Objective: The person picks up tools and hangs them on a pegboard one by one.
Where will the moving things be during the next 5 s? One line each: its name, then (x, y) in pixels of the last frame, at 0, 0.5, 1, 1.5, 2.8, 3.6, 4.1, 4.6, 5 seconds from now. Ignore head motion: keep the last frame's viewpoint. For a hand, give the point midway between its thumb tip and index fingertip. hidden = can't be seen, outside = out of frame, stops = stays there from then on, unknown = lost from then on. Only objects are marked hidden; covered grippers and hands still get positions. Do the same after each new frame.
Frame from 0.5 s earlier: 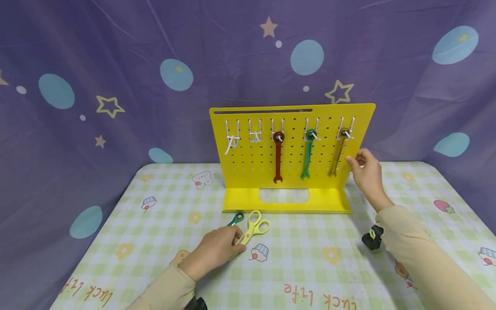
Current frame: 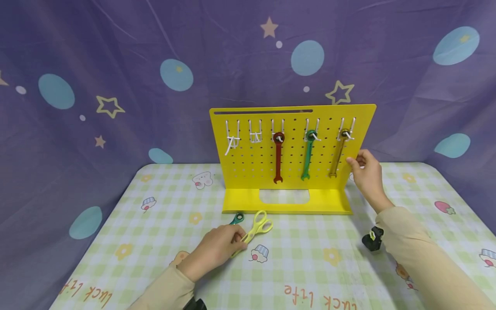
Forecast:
pale yellow scissors: (253, 232) (261, 202) (263, 171) (261, 155) (256, 151) stops
dark green ratchet wrench: (233, 222) (233, 222) (233, 222) (233, 222) (233, 222) (233, 222) (233, 222) (217, 238) (218, 238)
left hand: (241, 244) (248, 215) (253, 184) (253, 169) (247, 162) (228, 183) (214, 224) (209, 242) (208, 244)

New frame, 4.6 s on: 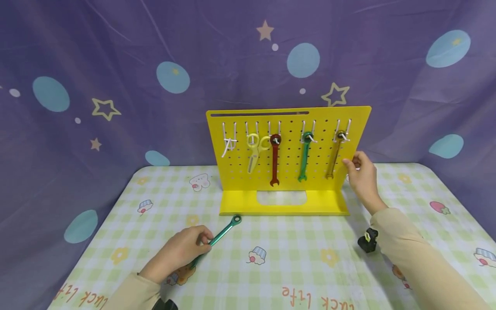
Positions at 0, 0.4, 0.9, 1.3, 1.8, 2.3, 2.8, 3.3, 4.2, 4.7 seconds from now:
dark green ratchet wrench: (214, 241) (214, 241) (214, 242) (215, 241) (217, 226) (217, 208) (219, 192) (218, 182) (223, 169) (225, 164)
left hand: (206, 245) (205, 246) (205, 248) (206, 246) (209, 232) (209, 216) (211, 201) (212, 192) (217, 177) (220, 172)

